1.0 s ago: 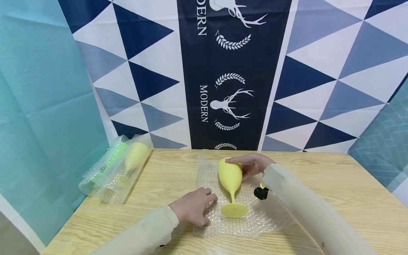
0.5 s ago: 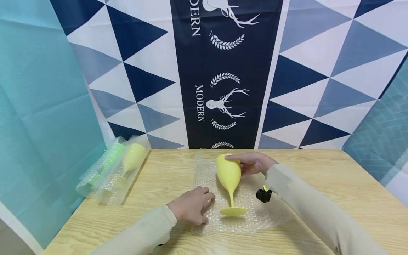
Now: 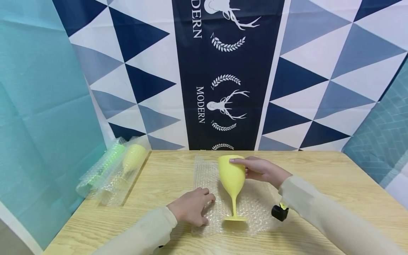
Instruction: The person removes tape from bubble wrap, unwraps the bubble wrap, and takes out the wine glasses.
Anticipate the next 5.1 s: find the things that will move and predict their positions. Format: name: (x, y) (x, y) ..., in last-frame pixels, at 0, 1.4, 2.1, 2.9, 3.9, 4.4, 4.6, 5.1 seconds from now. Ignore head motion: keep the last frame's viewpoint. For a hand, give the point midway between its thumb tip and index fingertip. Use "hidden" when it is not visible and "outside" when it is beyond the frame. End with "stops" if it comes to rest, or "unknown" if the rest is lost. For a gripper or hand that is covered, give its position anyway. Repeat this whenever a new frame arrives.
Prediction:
yellow plastic wine glass: (233, 183) (256, 192) (292, 181) (307, 154) (303, 143) stops
right hand: (236, 164) (265, 173) (300, 161) (316, 139) (317, 132) (315, 147) (317, 152) (304, 160)

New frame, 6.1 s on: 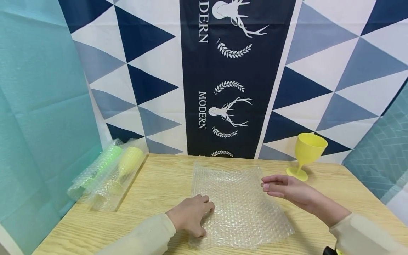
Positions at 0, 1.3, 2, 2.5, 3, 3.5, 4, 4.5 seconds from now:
left hand: (216, 224) (216, 224) (216, 223) (217, 224) (215, 224) (215, 225) (188, 194) (135, 176)
right hand: (271, 184) (280, 217) (269, 227) (267, 227) (262, 228) (265, 231) stops

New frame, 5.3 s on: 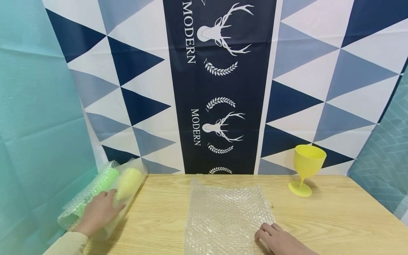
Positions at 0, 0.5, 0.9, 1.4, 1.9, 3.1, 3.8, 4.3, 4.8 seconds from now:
bubble-wrapped yellow wine glass: (119, 200) (126, 199) (131, 199) (135, 199) (135, 200) (132, 199) (133, 198) (135, 199) (139, 203)
left hand: (127, 197) (137, 198) (144, 201) (152, 203) (146, 195) (134, 189) (133, 190) (140, 194) (141, 203)

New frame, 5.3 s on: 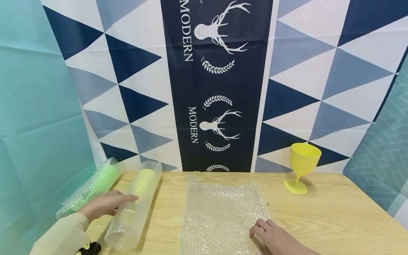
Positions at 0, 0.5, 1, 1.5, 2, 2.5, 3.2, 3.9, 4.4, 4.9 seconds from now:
bubble-wrapped yellow wine glass: (136, 203) (151, 197) (178, 199) (201, 213) (214, 215) (226, 215) stops
left hand: (142, 203) (156, 192) (183, 194) (204, 214) (220, 216) (232, 216) (231, 214) (230, 215) stops
right hand: (257, 249) (258, 247) (258, 247) (258, 248) (258, 247) (259, 247) (257, 247) (261, 236) (243, 205) (230, 187)

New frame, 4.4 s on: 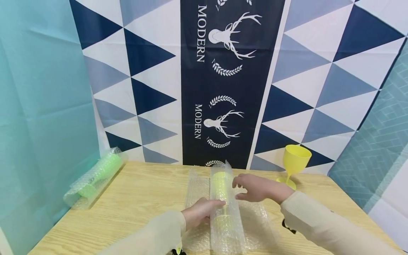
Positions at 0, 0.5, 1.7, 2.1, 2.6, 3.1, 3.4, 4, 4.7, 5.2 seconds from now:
right hand: (242, 195) (231, 180) (225, 179) (225, 178) (228, 175) (233, 173) (233, 174) (233, 173) (239, 175) (254, 179)

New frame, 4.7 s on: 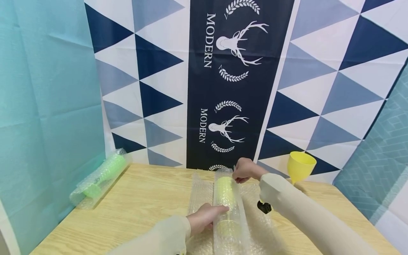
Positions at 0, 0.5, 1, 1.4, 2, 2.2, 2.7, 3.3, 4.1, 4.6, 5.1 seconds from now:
right hand: (243, 179) (258, 184) (273, 195) (276, 198) (261, 191) (256, 196) (248, 216) (250, 223) (251, 226) (252, 230) (259, 233)

